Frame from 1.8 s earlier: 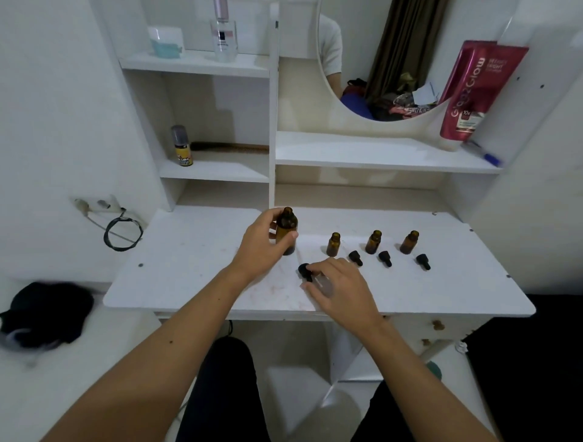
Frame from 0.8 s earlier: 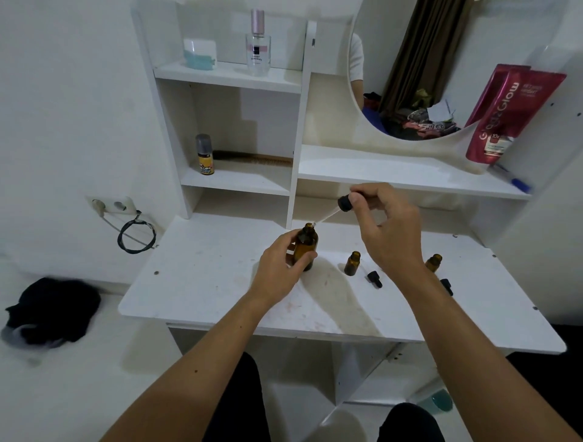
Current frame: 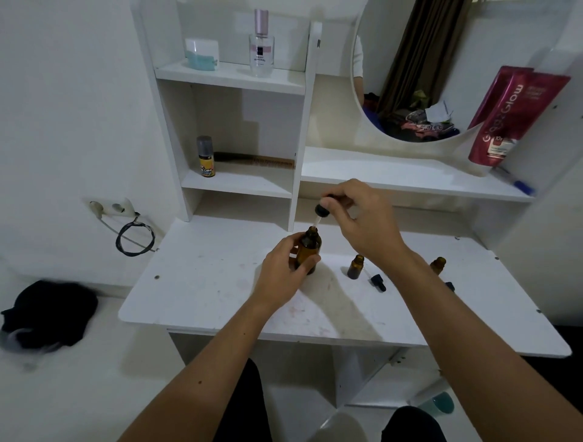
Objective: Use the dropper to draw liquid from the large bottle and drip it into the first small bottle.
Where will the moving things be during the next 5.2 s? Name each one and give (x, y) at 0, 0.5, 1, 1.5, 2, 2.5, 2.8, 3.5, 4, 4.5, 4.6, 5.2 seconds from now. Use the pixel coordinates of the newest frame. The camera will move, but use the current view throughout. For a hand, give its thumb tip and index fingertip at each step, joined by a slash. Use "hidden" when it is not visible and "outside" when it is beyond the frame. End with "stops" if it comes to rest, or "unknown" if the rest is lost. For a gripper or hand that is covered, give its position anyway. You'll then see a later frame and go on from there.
large glass dropper with black cap: (322, 210) (313, 230) (331, 201) (394, 225) (390, 233) (371, 249) (369, 247) (380, 221) (341, 201) (316, 224) (316, 225) (330, 200)
left hand: (316, 253)/(304, 234) (316, 254)/(305, 236) (317, 255)/(303, 237) (340, 284)/(327, 272) (362, 273)/(349, 250) (356, 271)/(357, 260) (355, 270)/(355, 258) (349, 283)/(343, 261) (318, 266)/(294, 241) (316, 266)/(302, 245) (316, 265)/(301, 245) (315, 266)/(296, 245)
right hand: (327, 200)/(325, 196) (316, 220)/(319, 225) (339, 189)/(337, 187) (402, 214)/(400, 210) (398, 225)/(396, 221) (372, 237)/(374, 245) (372, 240)/(370, 238) (386, 213)/(385, 208) (349, 193)/(347, 187) (318, 215)/(319, 218) (318, 216)/(322, 222) (334, 191)/(334, 186)

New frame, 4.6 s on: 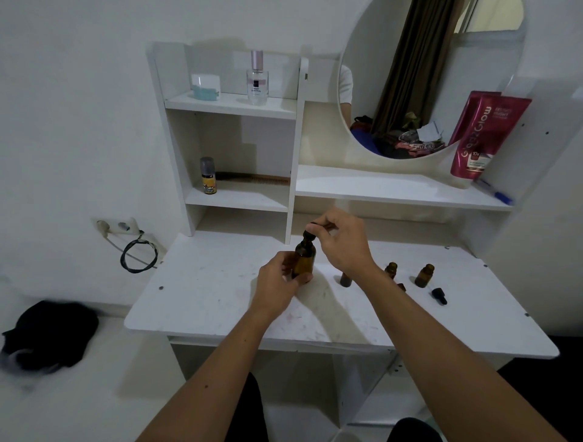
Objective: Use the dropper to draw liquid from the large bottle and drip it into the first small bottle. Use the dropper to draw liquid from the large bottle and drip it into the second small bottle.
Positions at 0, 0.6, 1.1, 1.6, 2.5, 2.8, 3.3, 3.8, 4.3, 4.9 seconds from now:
large glass dropper with black cap: (310, 234) (320, 211) (376, 230) (369, 245) (355, 252) (362, 249) (359, 225) (327, 206) (309, 227) (308, 236)
left hand: (311, 274)/(297, 255) (310, 274)/(292, 255) (347, 294)/(333, 276) (357, 278)/(346, 262) (352, 276)/(347, 268) (357, 280)/(346, 264) (327, 289)/(318, 275) (310, 271)/(292, 251) stops
right hand: (312, 226)/(315, 232) (324, 202)/(324, 199) (382, 222)/(381, 218) (374, 238)/(373, 235) (358, 245)/(356, 249) (366, 241)/(363, 240) (364, 218)/(361, 213) (332, 198)/(332, 192) (311, 218)/(311, 216) (309, 229)/(309, 228)

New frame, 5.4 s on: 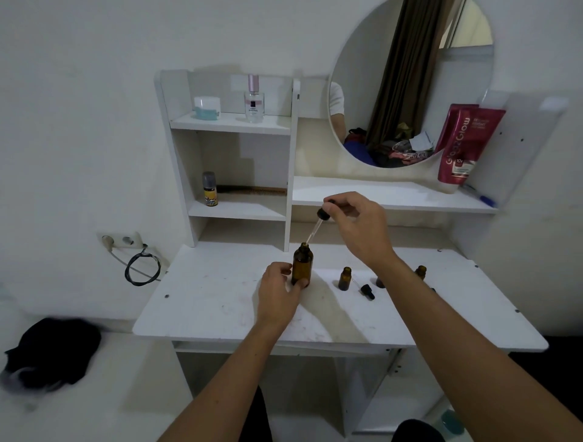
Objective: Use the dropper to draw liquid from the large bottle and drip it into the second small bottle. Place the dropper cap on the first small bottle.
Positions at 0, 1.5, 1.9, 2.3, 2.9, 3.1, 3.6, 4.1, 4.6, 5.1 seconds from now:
large glass dropper with black cap: (323, 214) (353, 257) (354, 256) (358, 241) (331, 212) (324, 216) (305, 247) stops
left hand: (306, 279)/(290, 266) (349, 282)/(344, 272) (350, 284)/(344, 271) (334, 292)/(325, 274) (311, 274)/(293, 258) (310, 273)/(294, 258) (309, 273)/(294, 259) (311, 277)/(290, 263) (349, 292)/(340, 280) (355, 283)/(343, 268)
right hand: (328, 207)/(328, 202) (356, 250)/(354, 252) (357, 249)/(355, 251) (362, 235)/(362, 232) (336, 204)/(335, 200) (329, 208)/(328, 205) (306, 239)/(304, 236) (332, 240)/(330, 233) (374, 268)/(372, 262) (369, 294)/(370, 289)

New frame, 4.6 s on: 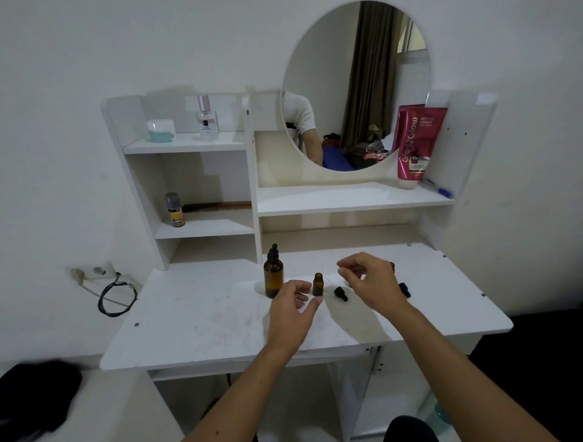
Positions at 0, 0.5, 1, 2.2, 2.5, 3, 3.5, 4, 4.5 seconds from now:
small black dropper cap: (340, 293) (337, 292) (337, 287) (319, 273) stops
left hand: (320, 296)/(310, 286) (327, 287)/(315, 274) (324, 287)/(317, 277) stops
right hand: (342, 271)/(340, 265) (342, 296)/(343, 291) (344, 291)/(345, 287) (327, 268)/(321, 263) (324, 271)/(320, 268) (316, 276)/(319, 271) (321, 274)/(315, 265) (321, 278)/(318, 270) (317, 278)/(315, 268)

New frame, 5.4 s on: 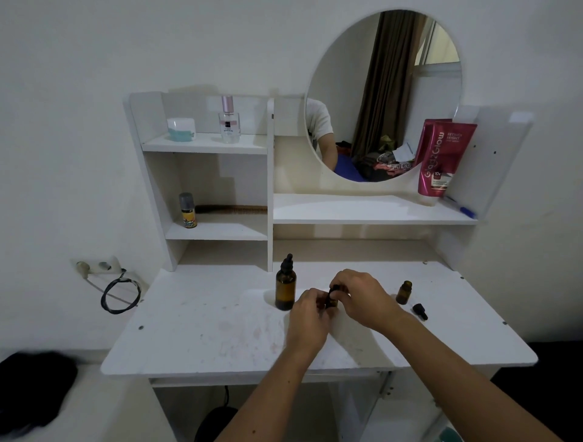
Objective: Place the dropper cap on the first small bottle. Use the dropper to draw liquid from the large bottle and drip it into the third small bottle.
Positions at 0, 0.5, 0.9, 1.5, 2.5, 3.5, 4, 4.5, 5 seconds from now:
large glass dropper with black cap: (288, 263) (288, 263) (287, 264) (287, 266) (389, 246) (384, 271) (382, 273) (381, 271) (382, 251)
left hand: (331, 303)/(328, 296) (323, 311)/(316, 300) (293, 297)/(270, 279) (296, 295)/(281, 281) (340, 321)/(330, 308) (372, 296)/(372, 287) (372, 297)/(372, 289) (371, 297)/(370, 287) (356, 316)/(350, 302)
right hand: (335, 290)/(332, 288) (323, 278)/(323, 265) (291, 262)/(293, 252) (289, 259)/(298, 267) (396, 241)/(396, 238) (389, 266)/(391, 271) (386, 268)/(387, 271) (386, 265)/(385, 267) (387, 247)/(388, 242)

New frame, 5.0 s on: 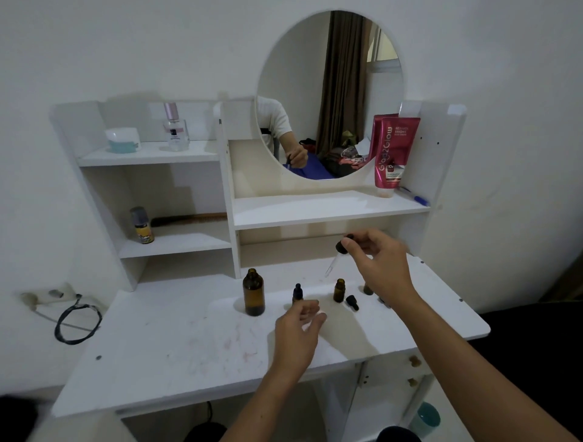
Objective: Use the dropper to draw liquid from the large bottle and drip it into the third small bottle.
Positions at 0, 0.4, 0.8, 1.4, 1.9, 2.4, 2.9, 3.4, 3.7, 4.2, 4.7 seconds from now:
large glass dropper with black cap: (343, 247) (289, 252) (263, 237) (253, 267) (253, 259) (277, 238) (348, 254) (361, 255) (361, 252) (348, 269) (347, 269)
left hand: (325, 313)/(318, 301) (267, 315)/(253, 302) (262, 304)/(245, 287) (260, 305)/(247, 290) (262, 306)/(246, 290) (256, 311)/(237, 298) (320, 323)/(308, 308) (347, 304)/(328, 282) (344, 293)/(336, 283) (342, 293)/(337, 286) (340, 294)/(337, 288)
right hand: (347, 243)/(347, 239) (294, 246)/(294, 243) (268, 230)/(268, 227) (257, 259)/(260, 264) (255, 251)/(255, 250) (282, 231)/(281, 228) (354, 247)/(353, 245) (366, 249)/(366, 249) (366, 246)/(365, 246) (350, 263)/(352, 270) (350, 264)/(352, 270)

